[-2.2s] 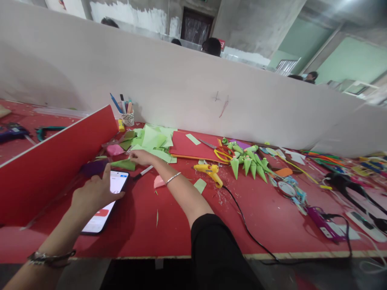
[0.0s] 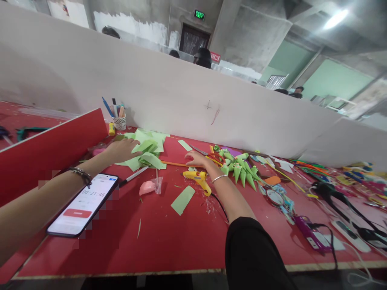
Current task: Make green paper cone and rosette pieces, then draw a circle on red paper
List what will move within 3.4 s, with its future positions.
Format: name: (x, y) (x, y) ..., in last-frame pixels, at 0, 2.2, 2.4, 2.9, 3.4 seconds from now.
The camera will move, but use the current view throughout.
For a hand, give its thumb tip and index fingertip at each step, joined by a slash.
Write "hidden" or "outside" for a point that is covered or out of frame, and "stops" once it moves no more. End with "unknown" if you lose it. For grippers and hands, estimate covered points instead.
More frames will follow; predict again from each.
red paper sheet: (181, 151) (192, 152) (194, 152) (194, 145) (177, 118)
left hand: (142, 152)/(140, 145) (172, 146)/(172, 145) (178, 138)/(180, 140) (179, 124)/(181, 126) (149, 82)/(152, 79)
right hand: (187, 165)/(185, 158) (217, 172)/(215, 167) (213, 169)/(213, 164) (210, 161)/(211, 158) (206, 161)/(206, 158)

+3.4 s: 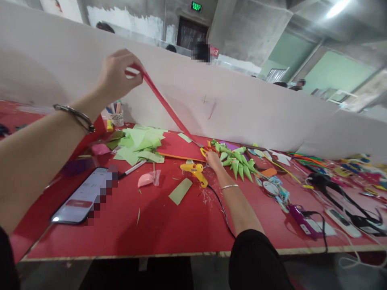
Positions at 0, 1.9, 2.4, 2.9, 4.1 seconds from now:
red paper sheet: (169, 110) hidden (153, 258) (152, 253) (142, 229)
yellow glue gun: (195, 171) (213, 175) (224, 179) stops
right hand: (202, 155)/(202, 152) (220, 188)/(220, 183) (231, 191)/(230, 186) (181, 194)/(177, 182) (173, 190)/(181, 177)

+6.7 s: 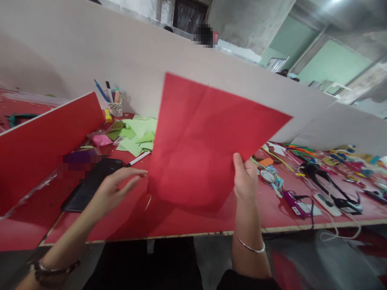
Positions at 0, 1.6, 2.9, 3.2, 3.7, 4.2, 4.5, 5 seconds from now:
red paper sheet: (203, 143) (166, 222) (167, 189) (166, 189) (165, 188) (167, 187) stops
right hand: (235, 154)/(227, 155) (209, 199)/(198, 197) (198, 194)/(197, 201) (198, 193)/(198, 200) (197, 193)/(198, 199) (198, 194)/(197, 199) (192, 196)/(194, 191) (185, 197)/(176, 192)

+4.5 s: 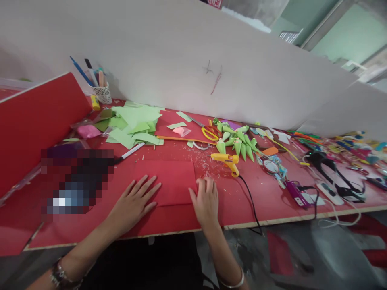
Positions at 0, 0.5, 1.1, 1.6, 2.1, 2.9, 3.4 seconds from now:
red paper sheet: (163, 183) (162, 181) (166, 190) (166, 205) (168, 206) (167, 218) (168, 216)
left hand: (155, 202)/(161, 185) (137, 204)/(139, 169) (152, 177)/(149, 187) (157, 190)/(141, 199) (161, 190)/(139, 199) (160, 190)/(135, 201) (146, 185)/(138, 195)
right hand: (190, 191)/(192, 185) (182, 194)/(172, 188) (189, 190)/(184, 179) (196, 170)/(192, 180) (202, 171)/(199, 183) (207, 171)/(208, 184) (194, 174)/(200, 188)

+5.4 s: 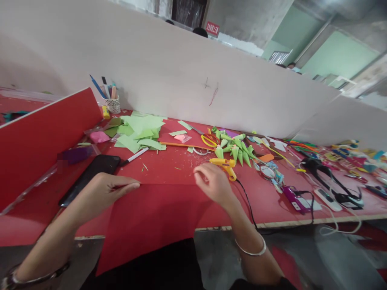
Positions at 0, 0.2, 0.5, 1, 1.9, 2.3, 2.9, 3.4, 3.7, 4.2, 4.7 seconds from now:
red paper sheet: (154, 219) (158, 210) (159, 217) (155, 201) (157, 203) (157, 205) (158, 205) (158, 204) (158, 203) (156, 205) (160, 194)
right hand: (196, 176)/(193, 176) (168, 187)/(170, 189) (162, 184)/(165, 191) (183, 179)/(183, 186) (183, 179)/(184, 184) (207, 175)/(207, 182) (201, 185)/(194, 176) (172, 238)/(169, 198) (173, 236)/(169, 199) (164, 227)/(166, 201) (192, 172)/(190, 179)

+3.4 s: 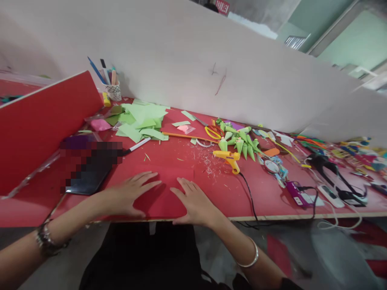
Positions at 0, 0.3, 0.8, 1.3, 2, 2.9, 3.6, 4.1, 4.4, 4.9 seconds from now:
red paper sheet: (160, 194) (160, 193) (158, 194) (162, 184) (163, 190) (161, 192) (162, 190) (162, 189) (162, 189) (154, 188)
left hand: (143, 210)/(160, 181) (136, 217)/(153, 188) (141, 189)/(147, 192) (154, 169)/(157, 150) (166, 166)/(168, 156) (166, 165)/(170, 156) (165, 174)/(169, 165) unknown
right hand: (173, 226)/(171, 189) (175, 225)/(171, 189) (166, 216)/(168, 191) (196, 164)/(193, 171) (205, 184)/(207, 174) (203, 195)/(199, 186) (204, 195)/(204, 184) (206, 198)/(207, 188) (208, 202)/(207, 188) (214, 214)/(209, 208)

